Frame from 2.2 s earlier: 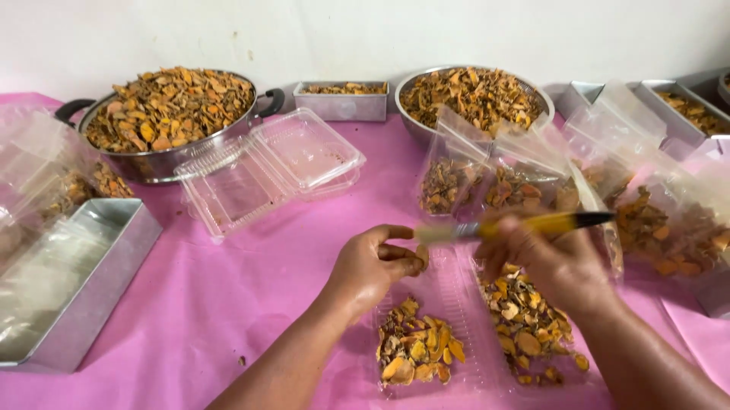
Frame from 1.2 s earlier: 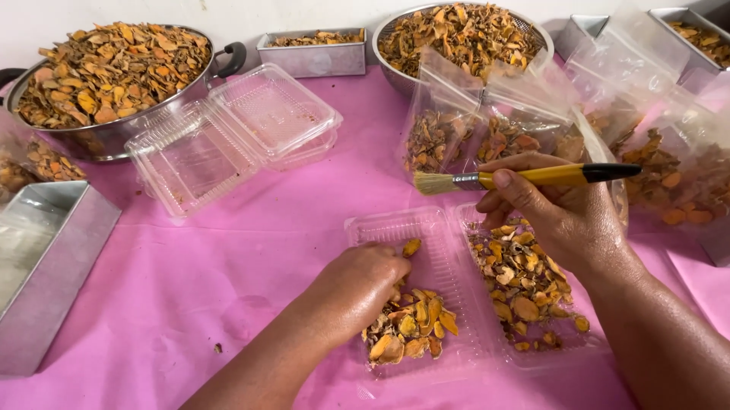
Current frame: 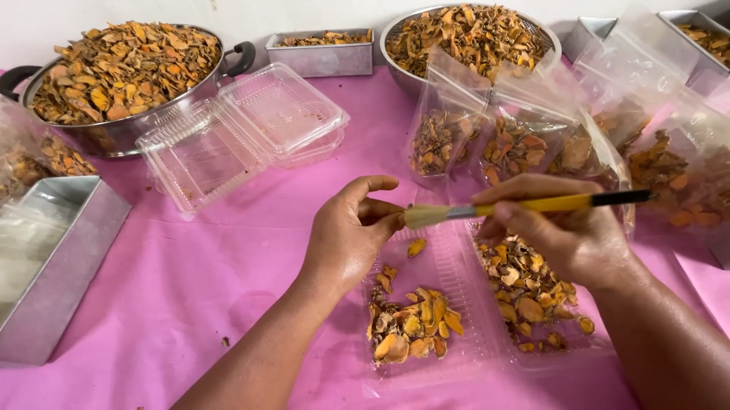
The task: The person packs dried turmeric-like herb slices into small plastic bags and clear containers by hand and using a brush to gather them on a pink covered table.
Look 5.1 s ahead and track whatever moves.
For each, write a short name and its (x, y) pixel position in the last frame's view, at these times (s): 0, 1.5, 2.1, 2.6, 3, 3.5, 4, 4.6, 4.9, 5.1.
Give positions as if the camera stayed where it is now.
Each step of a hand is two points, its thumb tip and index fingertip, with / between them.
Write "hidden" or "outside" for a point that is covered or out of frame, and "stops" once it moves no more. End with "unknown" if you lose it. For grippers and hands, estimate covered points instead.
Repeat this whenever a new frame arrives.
yellow-handled brush: (527, 206) (535, 191) (537, 180) (531, 187) (524, 194) (452, 272) (480, 277) (513, 249) (507, 245) (506, 244)
clear clamshell container with herb slices: (479, 294) (479, 294) (479, 294) (479, 294) (474, 292) (463, 290) (461, 293) (466, 296) (462, 299) (460, 302)
left hand: (407, 220)/(400, 189) (388, 266)/(394, 273) (406, 228)/(410, 222) (380, 286)/(390, 291) (359, 252)/(381, 252) (343, 265)/(365, 222) (314, 268)/(349, 242) (352, 291)/(369, 301) (348, 297)/(369, 299) (351, 298)/(367, 307)
right hand: (497, 205)/(478, 196) (498, 194)/(482, 187) (502, 183)/(489, 183) (495, 188)/(484, 181) (492, 207)/(474, 200) (437, 286)/(410, 269) (470, 296)/(430, 281) (490, 263)/(457, 238) (484, 261)/(456, 233) (483, 258)/(454, 233)

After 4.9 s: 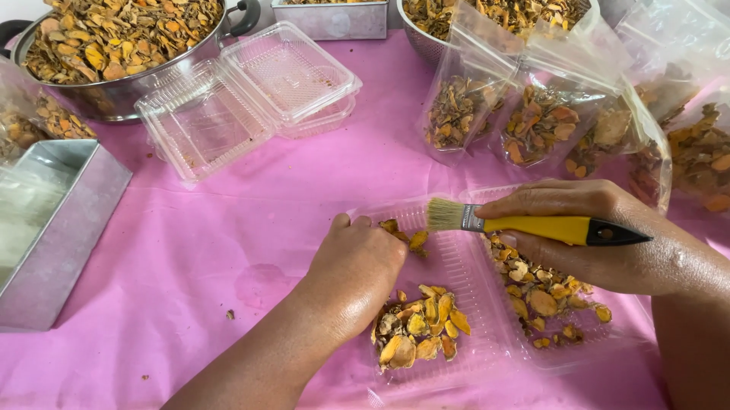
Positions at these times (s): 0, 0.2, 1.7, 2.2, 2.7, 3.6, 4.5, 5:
yellow-handled brush: (538, 227) (537, 225) (558, 194) (534, 219) (547, 195) (550, 202) (609, 168) (582, 166)
clear clamshell container with herb slices: (484, 282) (483, 285) (498, 275) stops
long turmeric slice: hidden hidden hidden hidden hidden (425, 206) (425, 230) (425, 242)
left hand: (359, 275)/(381, 279) (362, 277)/(379, 286) (437, 318)/(415, 309) (412, 319)/(408, 320) (425, 252)/(427, 259) (420, 191)/(423, 190) (434, 291)/(457, 267) (405, 306)/(440, 307)
right hand: (511, 243)/(481, 212) (510, 239)/(479, 212) (522, 210)/(504, 180) (510, 235)/(485, 212) (523, 215)/(504, 194) (523, 207)/(510, 213) (575, 170)/(544, 171) (559, 167)/(533, 172)

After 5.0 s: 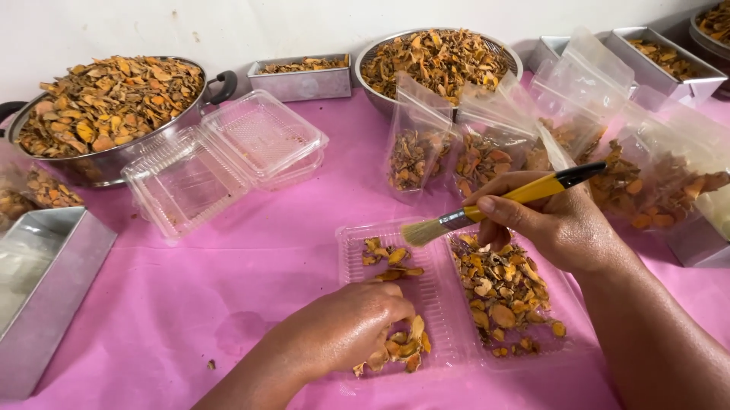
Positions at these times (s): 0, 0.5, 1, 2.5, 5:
yellow-handled brush: (504, 202) (507, 200) (511, 202) (527, 177) (499, 186)
left hand: (376, 338)/(408, 336) (398, 346)/(402, 364) (388, 293)/(419, 270) (379, 227)/(391, 211) unknown
right hand: (485, 203)/(469, 208) (488, 202)/(471, 206) (492, 205)/(471, 206) (505, 171)/(492, 174) (480, 184)/(472, 192)

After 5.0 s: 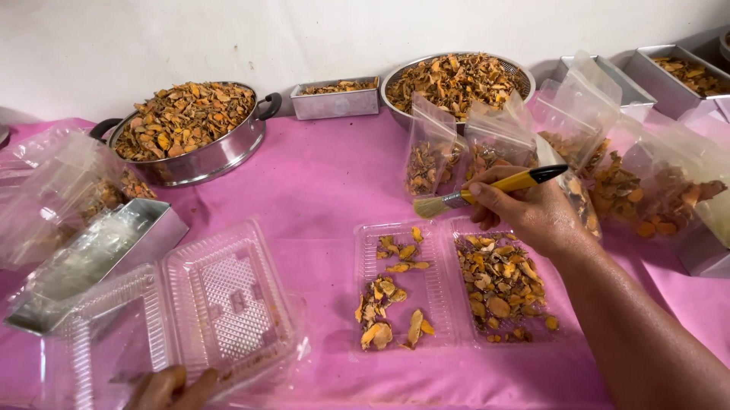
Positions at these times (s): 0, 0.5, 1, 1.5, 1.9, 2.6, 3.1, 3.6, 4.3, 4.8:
yellow-handled brush: (490, 190) (489, 195) (487, 200) (472, 216) (470, 219) (474, 213) (470, 212) (501, 181) (516, 180) (490, 207)
small orange turmeric slice: (416, 233) (416, 233) (416, 233) hidden hidden hidden hidden (417, 211) hidden hidden
right hand: (473, 188)/(468, 195) (469, 193)/(464, 201) (467, 198)/(462, 203) (464, 218)/(462, 211) (461, 224)/(453, 222) (463, 217)/(457, 215) (455, 211)/(449, 211) (483, 187)/(474, 189) (495, 173)/(488, 172) (471, 210)/(464, 214)

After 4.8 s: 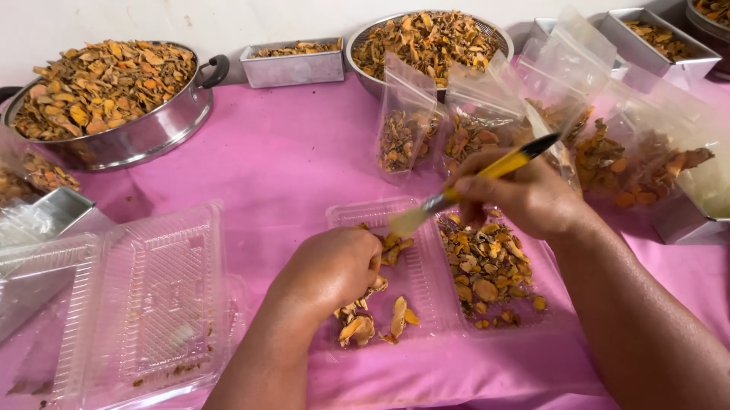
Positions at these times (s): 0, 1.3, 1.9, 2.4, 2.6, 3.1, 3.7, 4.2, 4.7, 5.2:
yellow-handled brush: (476, 182) (484, 172) (498, 163) (486, 164) (492, 160) (488, 162) (458, 179) (487, 159) (472, 195) (319, 173)
left hand: (367, 278)/(363, 289) (379, 208)/(378, 177) (387, 192)/(384, 168) (363, 214)/(386, 186) (366, 240)/(390, 232) (364, 296)/(386, 291) (389, 299)/(404, 272) (381, 295)/(396, 274) (368, 240)/(385, 221) (376, 238)/(384, 232)
right hand: (455, 187)/(446, 190) (461, 177)/(450, 180) (480, 157)/(478, 161) (467, 159)/(461, 173) (470, 155)/(464, 166) (468, 158)/(464, 170) (441, 177)/(432, 173) (461, 162)/(449, 147) (458, 199)/(443, 193) (310, 179)/(287, 165)

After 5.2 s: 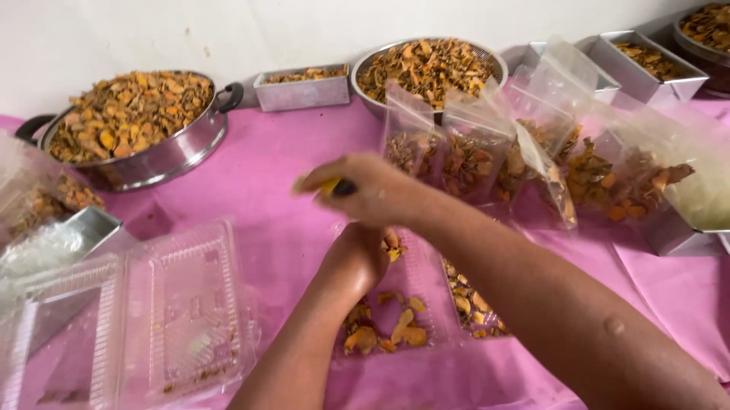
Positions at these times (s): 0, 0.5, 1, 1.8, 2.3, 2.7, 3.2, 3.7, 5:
yellow-handled brush: (327, 186) (458, 185) (487, 161) (506, 182) (499, 182) (487, 168) (489, 162) (491, 174) (494, 178)
curled turmeric slice: hidden hidden hidden hidden (424, 294) (390, 206) (391, 200) hidden hidden
left hand: (381, 247)/(388, 241) (382, 212)/(375, 188) (381, 214)/(377, 192) (393, 312)/(410, 319) (408, 320)/(409, 297) (394, 218)/(394, 206) (389, 201)/(385, 187) (388, 239)/(390, 236) (386, 203)/(385, 184)
right hand: (319, 192)/(299, 179) (439, 171)/(431, 182) (469, 164)/(461, 158) (503, 188)/(483, 182) (492, 186)/(472, 182) (484, 177)/(465, 174) (477, 177)/(460, 172) (470, 175)/(459, 172) (481, 181)/(465, 177)

